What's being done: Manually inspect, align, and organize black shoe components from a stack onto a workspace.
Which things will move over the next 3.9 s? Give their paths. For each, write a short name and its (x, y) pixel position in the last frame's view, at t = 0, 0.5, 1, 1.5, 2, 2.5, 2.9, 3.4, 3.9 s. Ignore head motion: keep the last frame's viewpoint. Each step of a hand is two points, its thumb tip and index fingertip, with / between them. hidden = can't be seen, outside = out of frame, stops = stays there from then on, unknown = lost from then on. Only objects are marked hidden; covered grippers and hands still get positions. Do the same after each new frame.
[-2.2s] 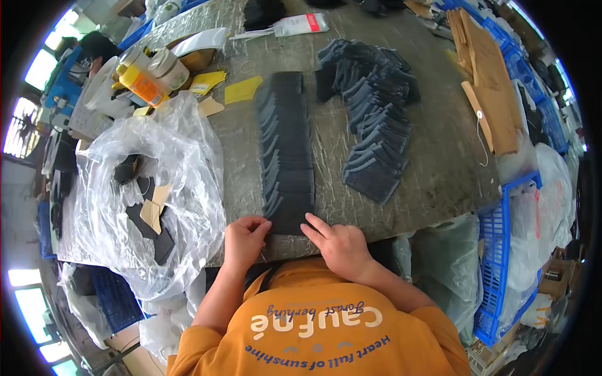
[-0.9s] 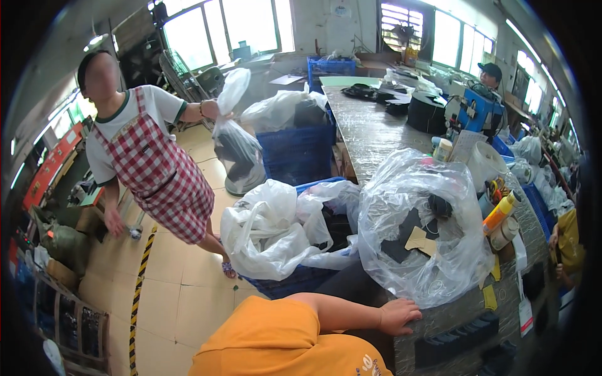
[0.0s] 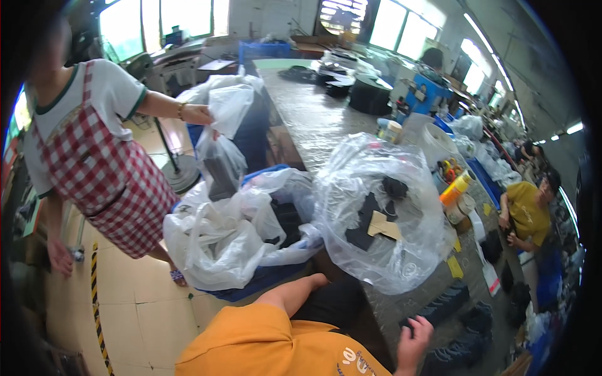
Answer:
small tied plastic bag of dark parts: (222, 155) (222, 155) (252, 167) (316, 110) (333, 129) (339, 144) stops
left hand: (326, 280)/(324, 282) (238, 195)/(221, 183) (245, 134)/(247, 133) (317, 81)/(311, 81) (343, 149)/(347, 141) (300, 287)/(295, 284) (297, 283)/(294, 286) (367, 236)/(366, 241) (376, 227)/(375, 218)
right hand: (404, 332)/(411, 324) (336, 324)/(337, 311) (350, 294)/(352, 294) (332, 319)/(333, 323) (333, 317)/(330, 319) (333, 317)/(331, 315) (341, 338)/(337, 328) (392, 323)/(417, 314) (398, 321)/(411, 317)

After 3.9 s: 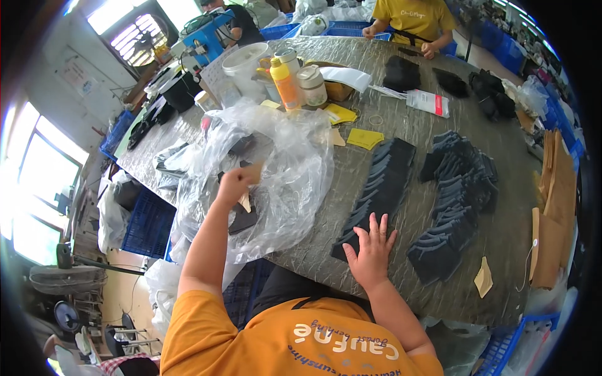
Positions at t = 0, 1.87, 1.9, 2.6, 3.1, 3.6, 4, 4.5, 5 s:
bunch of black patches with tan backing: (250, 177) (318, 206) (319, 206) (310, 194) (291, 189) (294, 214) (282, 228) (336, 254) (344, 256)
left hand: (254, 188)/(248, 181) (266, 190)/(238, 169) (266, 190)/(238, 168) (265, 191)/(257, 182) (261, 193)/(266, 186) (276, 203)/(281, 196) (272, 198)/(286, 185) (331, 258)/(358, 228) (348, 280)/(364, 232)
right hand: (345, 246)/(358, 231) (313, 205)/(306, 201) (315, 205)/(306, 202) (308, 199)/(308, 191) (292, 203)/(294, 184) (300, 223)/(294, 207) (287, 254)/(291, 230) (342, 257)/(342, 252) (347, 264)/(345, 263)

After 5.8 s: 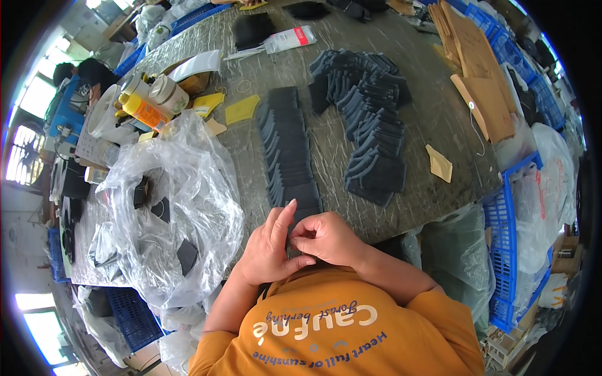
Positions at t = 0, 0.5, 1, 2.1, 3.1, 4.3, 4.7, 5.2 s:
black shoe component: (374, 184) (374, 184) (374, 184) (374, 184) (358, 196) (292, 202) (292, 202) (301, 214)
peeled tan backing papers: hidden hidden (321, 226) hidden hidden (331, 256) (317, 232) (354, 228)
left hand: (312, 262)/(291, 200) (275, 222)/(278, 207) (292, 249)/(290, 246) (280, 238)/(278, 241) (284, 234)/(284, 220) (300, 232)/(301, 221) (299, 250)/(301, 242) (279, 226)/(278, 229)
right hand: (294, 242)/(292, 242) (308, 226)/(301, 227) (325, 212)/(322, 215) (329, 243)/(331, 242) (371, 192)/(374, 187) (311, 235)/(307, 237) (317, 227)/(309, 229) (352, 206)/(354, 197)

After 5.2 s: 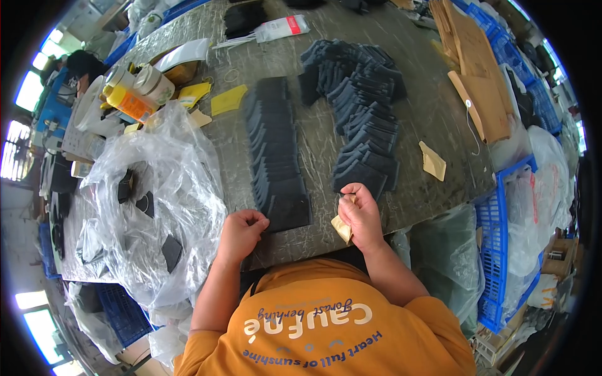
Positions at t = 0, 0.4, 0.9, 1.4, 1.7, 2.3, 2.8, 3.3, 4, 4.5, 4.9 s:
black shoe component: (363, 178) (363, 178) (363, 178) (363, 178) (328, 201) (285, 195) (285, 195) (285, 195) (291, 195) (283, 197) hidden
black shoe component: hidden hidden hidden hidden hidden (350, 185) (350, 185) (350, 185) (350, 185) (350, 185) (305, 219)
peeled tan backing papers: (342, 226) (340, 226) hidden hidden hidden hidden hidden (350, 206) (352, 211) (354, 215) hidden
left hand: (265, 221)/(264, 225) (265, 223)/(264, 226) (266, 223)/(263, 227) (266, 219)/(263, 219) (282, 221)/(279, 217) (302, 244)/(294, 196) (282, 210)/(283, 201) (259, 213)/(258, 217) (262, 211)/(262, 214) (261, 210)/(258, 210) (274, 224)/(268, 226)
right hand: (340, 202)/(343, 193) (334, 204)/(335, 201) (307, 241)/(300, 225) (303, 234)/(302, 212) (337, 199)/(341, 185) (287, 242)/(289, 237) (301, 229)/(293, 229) (368, 179)/(369, 183) (313, 211)/(310, 201) (311, 219)/(297, 205) (321, 200)/(321, 192)

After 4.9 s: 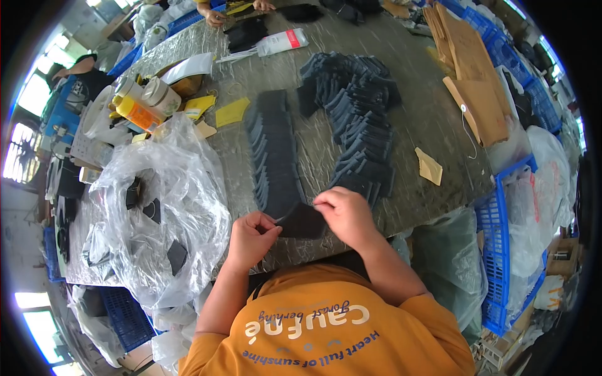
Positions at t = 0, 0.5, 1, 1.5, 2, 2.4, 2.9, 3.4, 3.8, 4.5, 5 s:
black shoe component: (301, 222) (277, 212) (277, 212) (277, 212) (277, 212) (277, 212) (277, 212) (281, 231) (281, 232) hidden hidden
black shoe component: hidden (340, 207) (352, 173) (352, 173) (352, 173) (352, 173) (352, 173) (352, 173) (352, 173) (291, 231) (289, 208)
peeled tan backing papers: hidden hidden hidden hidden hidden (312, 253) (328, 228) (340, 233) (334, 229) (324, 220) hidden
left hand: (275, 231)/(269, 233) (273, 228)/(272, 219) (274, 249)/(290, 238) (290, 248)/(273, 211) (295, 261)/(280, 218) (265, 234)/(267, 224) (275, 256)/(271, 252) (262, 247)/(259, 249) (263, 248)/(259, 251) (266, 245)/(265, 241) (306, 256)/(285, 203)
right hand: (320, 207)/(320, 199) (348, 202)/(356, 196) (319, 189)/(319, 178) (281, 246)/(279, 239) (285, 253)/(286, 253) (297, 233)/(289, 233) (340, 200)/(336, 202) (339, 204)/(342, 198) (311, 231)/(310, 227) (304, 226)/(309, 205) (290, 242)/(287, 234)

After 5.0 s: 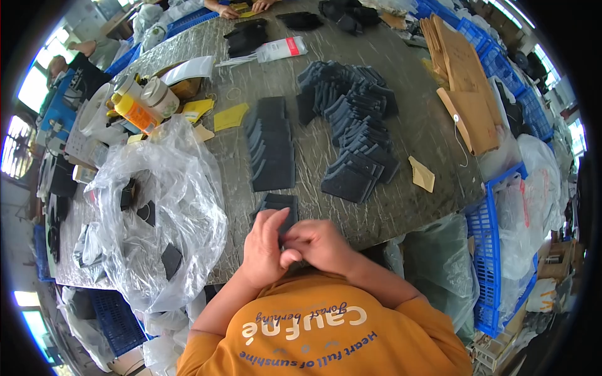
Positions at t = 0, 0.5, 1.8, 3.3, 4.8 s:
black shoe component: (287, 212) (287, 212) (287, 212) (274, 228) hidden
peeled tan backing papers: hidden hidden (337, 234) hidden (320, 265)
left hand: (304, 261)/(283, 209) (301, 267)/(280, 206) (245, 236)/(243, 238) (252, 238)/(249, 237) (285, 238)/(287, 225)
right hand: (287, 247)/(284, 240) (279, 260)/(281, 253) (339, 206)/(344, 200) (294, 250)/(289, 237) (297, 236)/(288, 238)

